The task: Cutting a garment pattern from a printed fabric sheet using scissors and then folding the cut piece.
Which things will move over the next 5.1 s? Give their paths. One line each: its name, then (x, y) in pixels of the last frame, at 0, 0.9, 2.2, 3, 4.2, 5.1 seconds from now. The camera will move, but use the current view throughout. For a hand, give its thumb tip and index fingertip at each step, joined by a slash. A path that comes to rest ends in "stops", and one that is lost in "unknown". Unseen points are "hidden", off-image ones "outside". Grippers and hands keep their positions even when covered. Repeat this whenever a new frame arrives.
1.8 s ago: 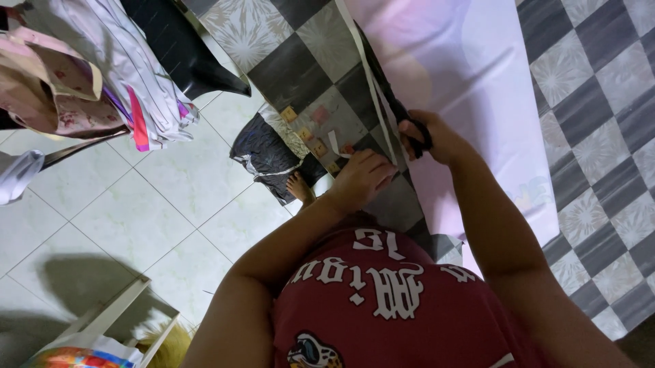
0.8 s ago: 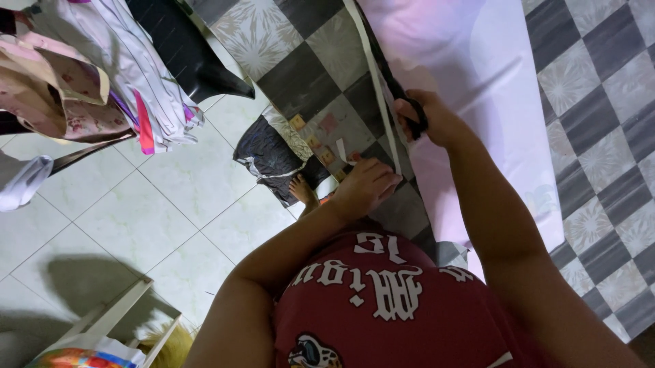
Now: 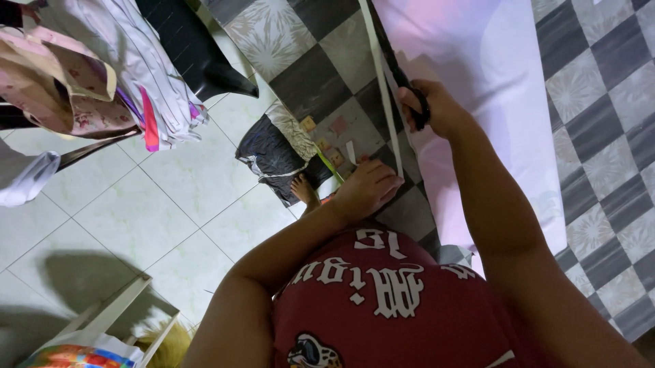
large black scissors: (397, 74) (437, 139) (446, 145) (490, 148) (484, 170) (510, 203)
pink and lilac printed fabric piece: (476, 97) (476, 97) (466, 149) (470, 167) (476, 158) (500, 167)
left hand: (402, 184)/(400, 183) (291, 302)/(290, 290) outside unknown
right hand: (393, 87)/(406, 107) (438, 178)/(447, 169) (434, 185)/(451, 175) (467, 183)/(476, 179) (467, 207)/(472, 204) (499, 241)/(503, 244)

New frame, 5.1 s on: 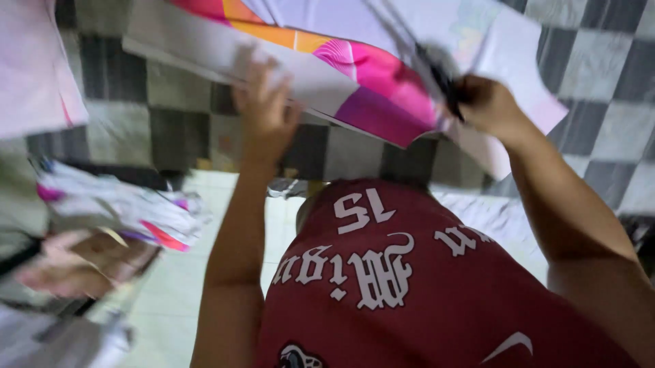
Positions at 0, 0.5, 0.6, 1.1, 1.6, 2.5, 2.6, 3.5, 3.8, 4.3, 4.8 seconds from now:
large black scissors: (426, 61) (499, 174) (498, 172) (475, 175) (464, 173) (463, 176) (462, 175) (460, 172) (465, 177) (452, 172) (459, 174)
pink and lilac printed fabric piece: (363, 51) (497, 133) stops
left hand: (299, 101)/(293, 79) (410, 164)/(403, 162) (407, 164)/(403, 162) (390, 165)/(389, 160) (389, 167)/(390, 161) (405, 162)/(401, 161) (414, 160)/(408, 161) (416, 160)/(417, 166) (416, 162)/(419, 166) (416, 163)/(417, 167) (402, 163)/(400, 163)
right hand: (446, 105)/(456, 102) (528, 197)/(530, 193) (523, 195)/(525, 192) (499, 190)/(502, 189) (497, 189)/(493, 190) (490, 193)/(497, 194) (490, 194)/(497, 194) (481, 189)/(486, 189) (481, 191)/(489, 193) (465, 183)/(473, 188) (487, 193)/(482, 193)

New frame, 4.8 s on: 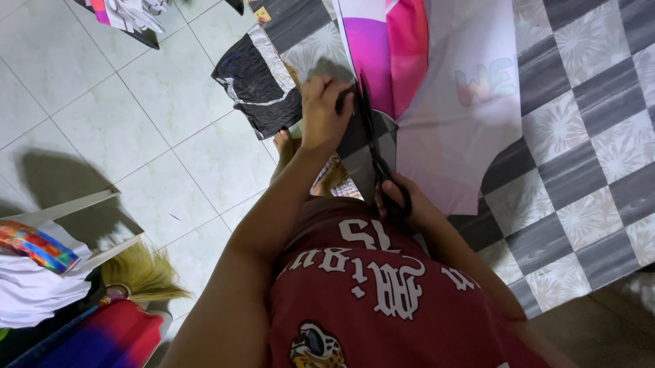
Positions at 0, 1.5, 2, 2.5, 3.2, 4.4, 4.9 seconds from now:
left hand: (347, 92)/(346, 87) (363, 74)/(360, 75) (350, 77)/(352, 72) (357, 73)/(349, 54) (358, 65)/(346, 52) (351, 69)/(341, 61) (344, 72)/(347, 64)
right hand: (377, 179)/(372, 190) (391, 186)/(386, 197) (390, 180)/(383, 190) (394, 184)/(385, 192) (387, 184)/(382, 187) (384, 178)/(379, 186) (392, 179)/(380, 191)

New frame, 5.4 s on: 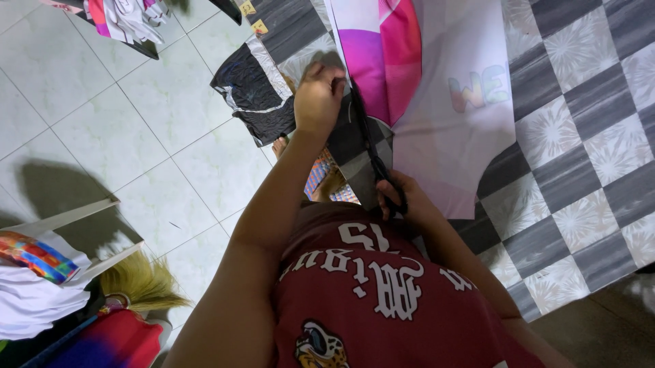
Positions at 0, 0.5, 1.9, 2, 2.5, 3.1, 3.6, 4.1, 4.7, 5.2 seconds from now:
large black scissors: (372, 151) (372, 150) (370, 152) (370, 151) (370, 150) (366, 133) (363, 129) (362, 111) (359, 106) (352, 80)
thin white fabric strip: hidden hidden hidden hidden hidden (340, 56) (337, 52) (338, 47) (336, 46) (336, 38)
right hand: (378, 183)/(378, 190) (373, 182)/(378, 190) (375, 176)/(379, 193) (375, 176)/(379, 193) (376, 173)/(378, 190) (368, 155)/(370, 175) (364, 159)/(370, 175) (364, 131)/(367, 151) (359, 131)/(363, 147) (356, 99)/(360, 130)

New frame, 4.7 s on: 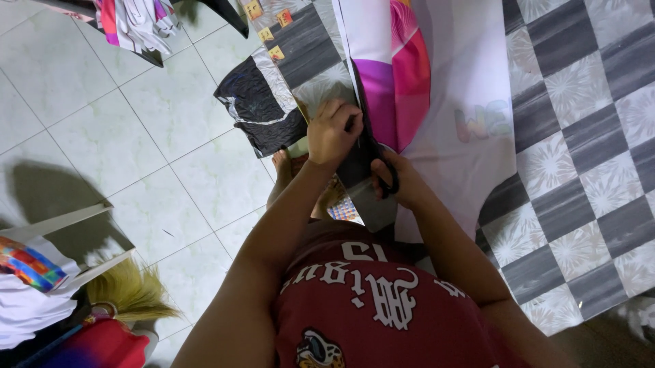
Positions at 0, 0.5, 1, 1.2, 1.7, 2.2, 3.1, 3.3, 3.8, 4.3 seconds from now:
large black scissors: (370, 133) (366, 109) (364, 106) (362, 95) (358, 79) (353, 56) (347, 24) (346, 21) outside outside
thin white fabric strip: (352, 76) (353, 69) (349, 63) (349, 60) (346, 50) (343, 42) (338, 23) (338, 20) (335, 7) outside
right hand: (370, 157)/(373, 172) (369, 127)/(370, 155) (367, 126)/(368, 148) (367, 116)/(367, 144) (364, 100)/(365, 128) (361, 78)/(360, 113) (350, 38)/(351, 74) (349, 39)/(352, 72) (342, 8)/(347, 46) outside/(344, 39)

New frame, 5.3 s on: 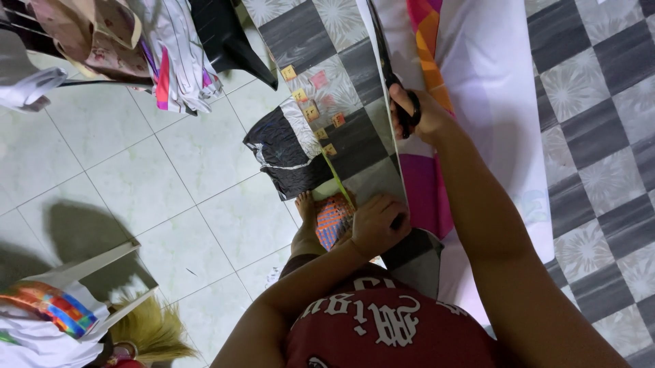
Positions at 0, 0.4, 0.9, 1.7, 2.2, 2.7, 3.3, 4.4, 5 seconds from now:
large black scissors: (388, 70) (385, 62) (381, 50) (375, 26) (456, 110) (595, 281) (617, 293) (654, 229) hidden
pink and lilac printed fabric piece: (467, 133) (467, 133) (467, 133) (467, 133) (467, 133) (467, 133) (467, 133) (480, 118) (469, 88)
thin white fabric strip: (389, 112) (386, 108) (385, 104) (383, 100) (386, 132) (370, 180) hidden hidden hidden
left hand: (413, 213)/(405, 213) (412, 212)/(405, 212) (412, 212)/(404, 213) (404, 214)/(403, 216) (407, 221)/(405, 214) (346, 260)/(349, 250) (280, 260)/(276, 242) outside outside
right hand: (391, 83)/(392, 109) (388, 76)/(391, 102) (384, 65)/(390, 89) (377, 40)/(386, 66) (441, 128)/(447, 149) (563, 286)/(569, 296) (590, 298)/(606, 292) (440, 156)/(471, 149) (431, 186)/(448, 175)

